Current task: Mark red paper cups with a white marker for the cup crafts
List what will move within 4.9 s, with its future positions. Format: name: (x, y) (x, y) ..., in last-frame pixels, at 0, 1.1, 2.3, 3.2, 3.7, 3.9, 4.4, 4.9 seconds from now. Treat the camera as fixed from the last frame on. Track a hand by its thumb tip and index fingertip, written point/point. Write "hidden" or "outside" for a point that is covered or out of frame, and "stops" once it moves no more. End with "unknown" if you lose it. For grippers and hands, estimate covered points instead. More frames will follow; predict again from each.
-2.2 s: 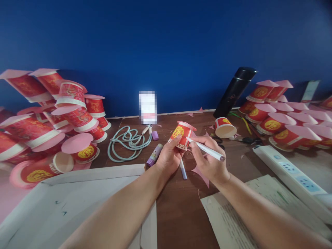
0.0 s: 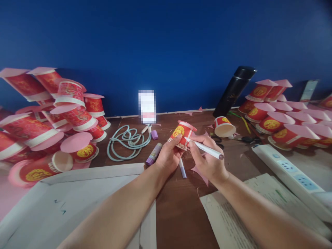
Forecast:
white marker pen: (205, 148) (207, 148) (201, 142) (204, 143) (209, 144) (208, 146) (206, 146) (205, 147)
left hand: (181, 135)/(183, 135) (181, 135)/(182, 135) (176, 132)/(181, 132) (191, 140)/(194, 138) (182, 136)/(182, 136) (183, 136)/(183, 135) (184, 138)/(184, 137) (185, 137)/(186, 137)
right hand: (191, 145)/(191, 140) (193, 145)/(192, 140) (191, 138)/(191, 133) (195, 135)/(193, 137) (202, 137)/(198, 134) (196, 141)/(196, 137) (194, 143)/(195, 138) (194, 143)/(194, 139)

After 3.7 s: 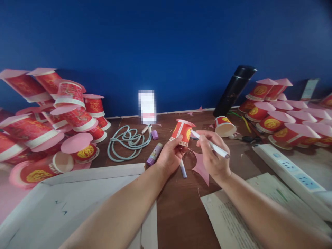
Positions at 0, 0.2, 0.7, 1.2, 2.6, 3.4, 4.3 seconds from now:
right hand: (203, 137)/(198, 134) (197, 140)/(197, 137) (195, 143)/(196, 138) stops

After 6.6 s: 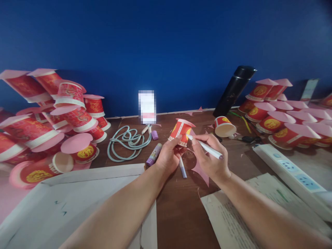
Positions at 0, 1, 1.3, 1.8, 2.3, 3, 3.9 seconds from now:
right hand: (194, 142)/(195, 140) (194, 143)/(195, 139) (194, 144)/(194, 140) (195, 143)/(195, 138) (197, 140)/(198, 136) stops

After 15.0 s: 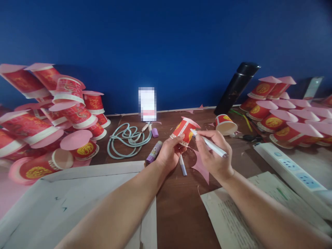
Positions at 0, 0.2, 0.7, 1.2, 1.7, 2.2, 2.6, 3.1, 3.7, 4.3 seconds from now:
white marker pen: (209, 143) (207, 145) (205, 147) (207, 146) (207, 147) stops
right hand: (198, 139)/(198, 134) (196, 140)/(197, 135) (194, 144)/(194, 138) (195, 143)/(194, 136) (194, 143)/(193, 137) (193, 145)/(192, 139) stops

